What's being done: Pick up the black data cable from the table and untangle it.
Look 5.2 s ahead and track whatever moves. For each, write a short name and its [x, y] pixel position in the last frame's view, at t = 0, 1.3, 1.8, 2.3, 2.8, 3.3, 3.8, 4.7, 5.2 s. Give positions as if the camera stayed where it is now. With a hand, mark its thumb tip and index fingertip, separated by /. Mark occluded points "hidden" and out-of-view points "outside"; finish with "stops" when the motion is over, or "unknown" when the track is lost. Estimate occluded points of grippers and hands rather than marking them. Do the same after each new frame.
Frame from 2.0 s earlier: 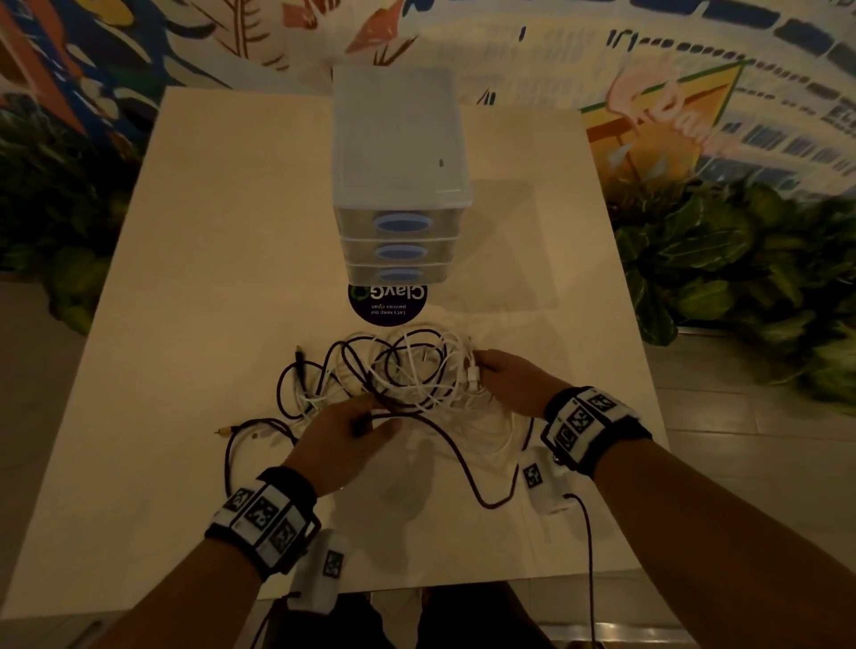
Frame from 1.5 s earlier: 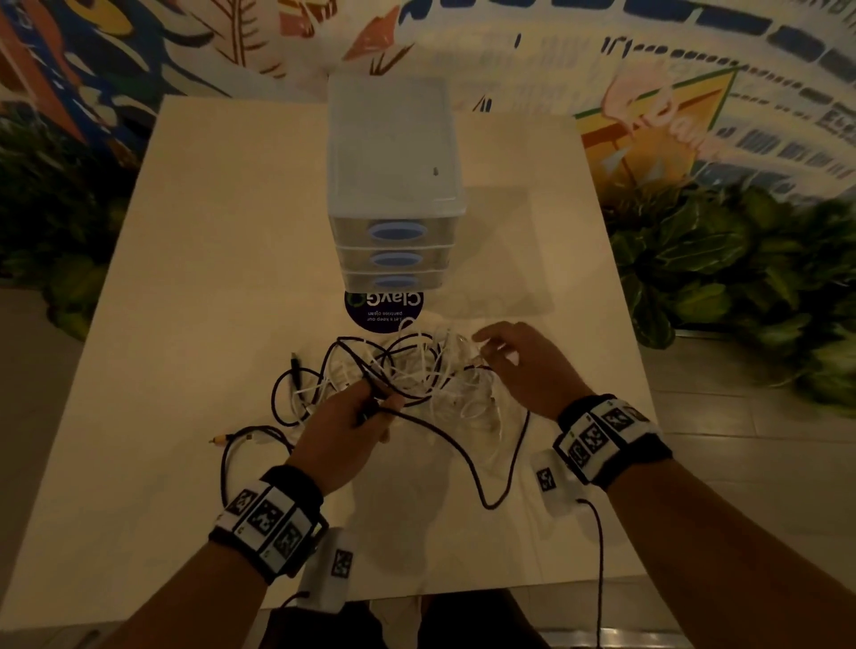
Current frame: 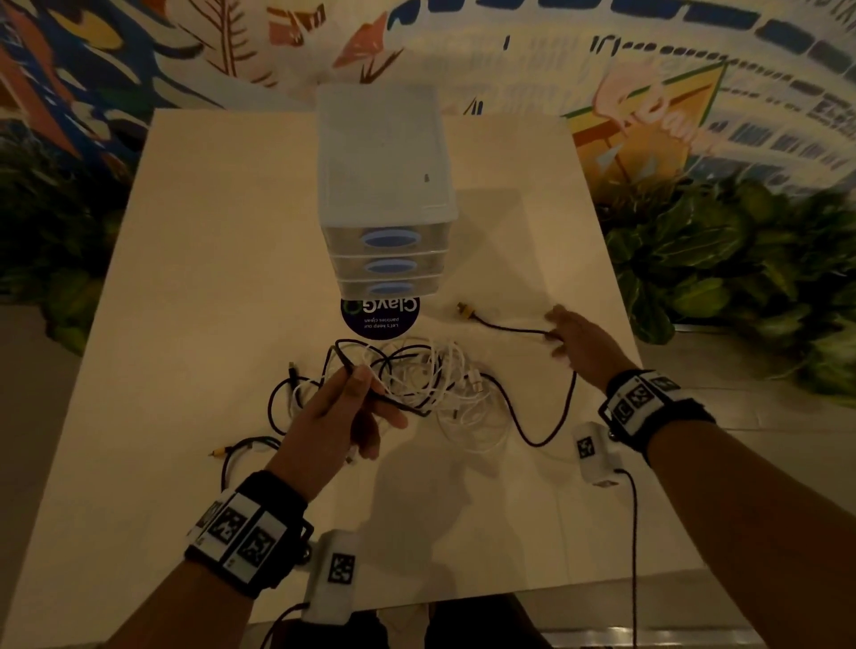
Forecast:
black data cable with gold plugs: [381, 396] [403, 386] [407, 355] [367, 339] [397, 353] [359, 337] [343, 355] [369, 384] [367, 359]
tangle of mostly white cables: [431, 381] [431, 381] [431, 381] [431, 381] [431, 381] [431, 381] [450, 399] [422, 400] [422, 400]
left hand: [361, 372]/[381, 393] [439, 410]/[448, 398] [419, 383]/[411, 351] [413, 371]/[421, 373] [435, 391]/[444, 383] [442, 390]/[432, 348] [406, 359]/[416, 356] [416, 374]/[434, 363] [391, 349]/[411, 344]
right hand: [555, 308]/[542, 319] [440, 418]/[444, 408] [458, 431]/[454, 421] [445, 434]/[436, 433] [445, 424]/[432, 420] [456, 410]/[443, 406] [468, 412]/[460, 401] [474, 409]/[481, 395] [508, 373]/[490, 372]

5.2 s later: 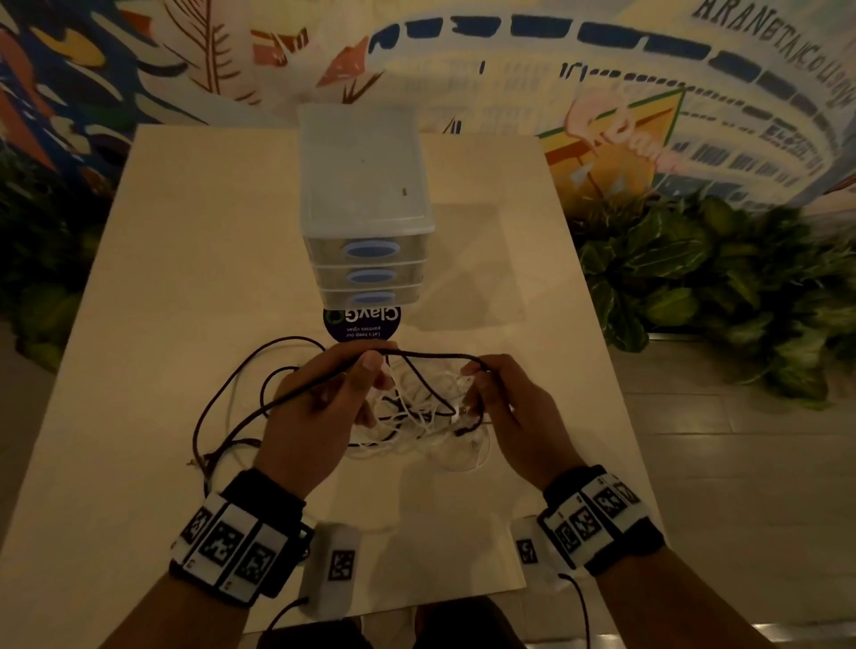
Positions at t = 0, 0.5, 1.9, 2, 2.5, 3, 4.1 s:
black data cable with gold plugs: [348, 364] [401, 422] [308, 504] [301, 505] [323, 394] [338, 372] [279, 368]
left hand: [371, 353]/[390, 348] [447, 522]/[419, 531] [247, 327]/[244, 374] [242, 319]/[240, 370] [276, 327]/[294, 367] [285, 386]/[288, 405] [263, 284]/[269, 338]
right hand: [484, 376]/[466, 375] [604, 312]/[584, 307] [486, 337]/[463, 348] [458, 335]/[438, 356] [362, 349]/[350, 361] [392, 357]/[374, 355] [287, 399]/[289, 397]

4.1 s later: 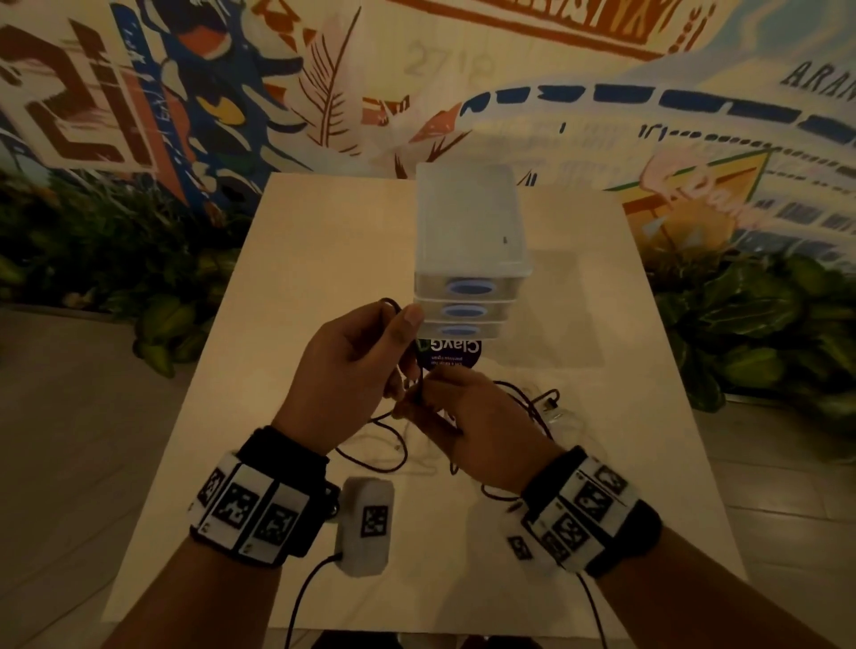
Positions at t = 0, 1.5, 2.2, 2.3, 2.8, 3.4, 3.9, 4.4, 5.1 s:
black data cable with gold plugs: [408, 381] [385, 365] [386, 359] [377, 360] [396, 377] [418, 370] [377, 341] [437, 375] [386, 373]
left hand: [418, 311]/[408, 355] [353, 317]/[361, 327] [387, 355]/[353, 317] [372, 347]/[364, 339] [409, 371]/[429, 363] [446, 397]/[444, 378] [324, 299]/[339, 300] [459, 398]/[440, 354] [365, 344]/[370, 346]
right hand: [405, 410]/[404, 409] [449, 419]/[457, 404] [458, 389]/[469, 410] [461, 385]/[469, 404] [422, 437]/[435, 434] [430, 428]/[429, 429] [441, 437]/[444, 451] [445, 417]/[445, 433] [469, 421]/[465, 414]

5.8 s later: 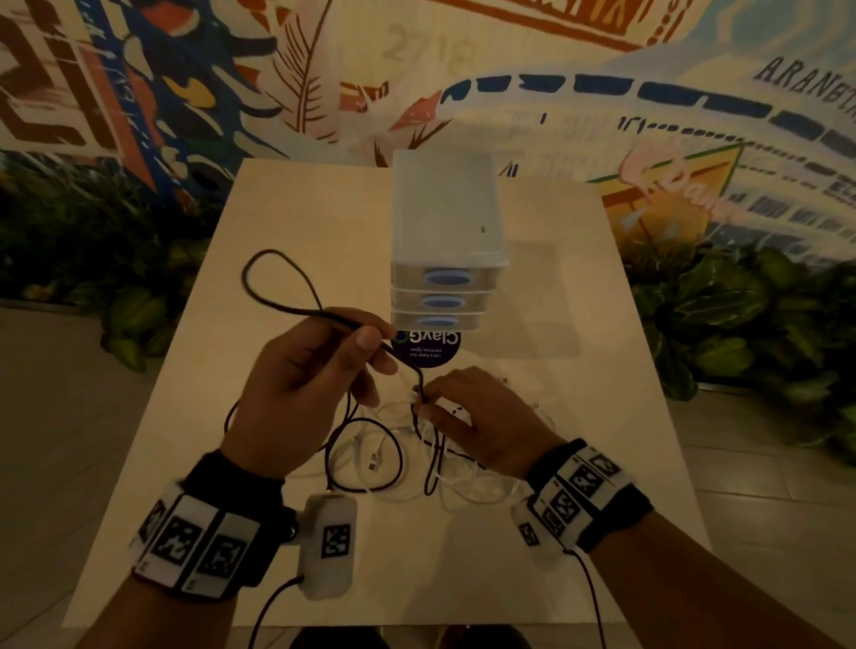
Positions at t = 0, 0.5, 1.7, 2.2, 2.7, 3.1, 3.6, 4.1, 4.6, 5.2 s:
black data cable with gold plugs: [361, 332] [337, 311] [325, 321] [315, 387] [304, 415] [299, 419] [308, 418] [313, 398] [308, 368] [317, 376]
left hand: [369, 332]/[392, 338] [364, 421]/[365, 412] [229, 372]/[244, 386] [190, 407]/[202, 389] [250, 448]/[265, 432] [331, 466]/[324, 463] [343, 456]/[333, 455] [321, 449]/[308, 444] [357, 454]/[339, 361] [392, 421]/[383, 426]
right hand: [424, 407]/[418, 402] [526, 307]/[508, 302] [528, 351]/[517, 362] [371, 449]/[389, 460] [360, 446]/[369, 437] [353, 430]/[354, 423] [359, 440]/[358, 421] [367, 392]/[370, 401] [359, 370]/[357, 377] [378, 361]/[377, 361]

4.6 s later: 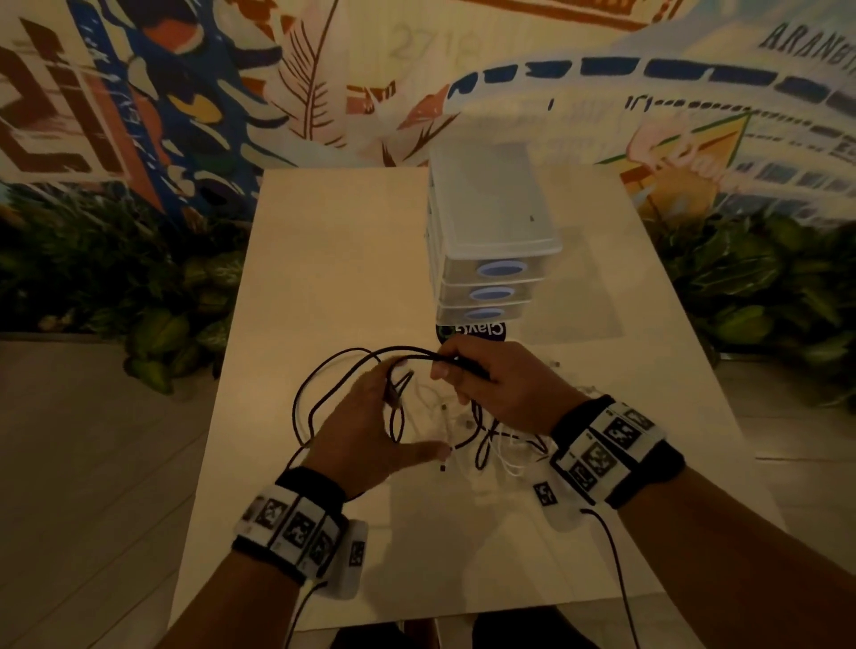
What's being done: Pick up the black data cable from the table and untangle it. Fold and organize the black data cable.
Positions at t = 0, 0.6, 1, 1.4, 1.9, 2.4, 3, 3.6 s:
black data cable with gold plugs: [388, 368] [395, 376] [398, 361] [407, 347] [398, 352] [371, 393] [524, 201] [628, 93]
left hand: [449, 447]/[411, 360] [473, 413]/[462, 418] [493, 445]/[463, 414] [483, 411]/[473, 408] [446, 365]/[403, 417] [266, 315]/[304, 328] [518, 174]/[555, 206] [703, 29]/[660, 67]
right hand: [442, 366]/[437, 373] [454, 355]/[452, 355] [458, 329]/[457, 335] [462, 316]/[458, 314] [438, 360]/[409, 334] [519, 298]/[509, 290] [560, 240]/[543, 187] [697, 40]/outside

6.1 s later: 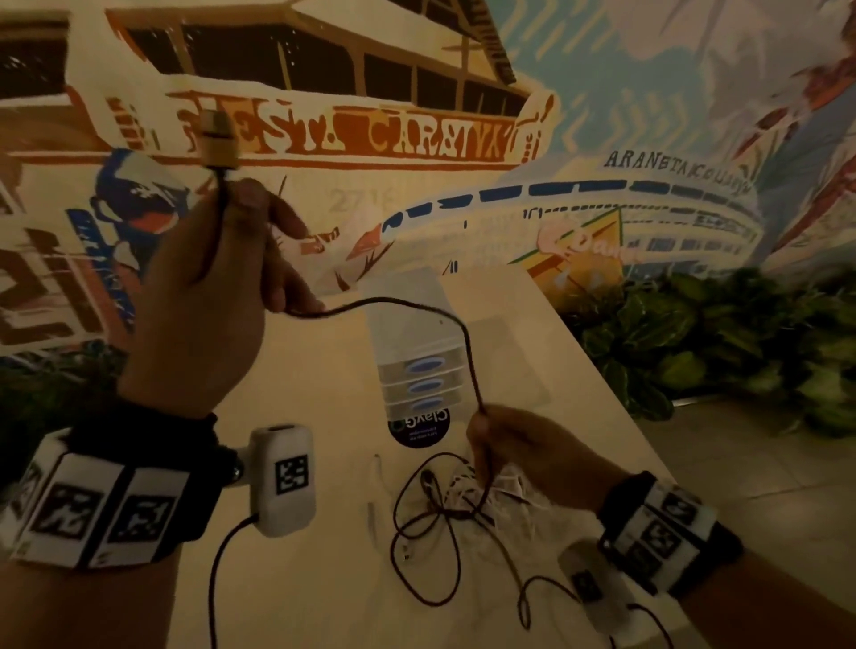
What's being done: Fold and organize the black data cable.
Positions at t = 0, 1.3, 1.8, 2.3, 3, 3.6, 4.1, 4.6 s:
black data cable with gold plugs: [465, 341] [447, 404] hidden hidden [468, 538] [403, 525] [391, 555] [390, 568]
right hand: [473, 425]/[470, 452] [534, 412]/[526, 428] unknown

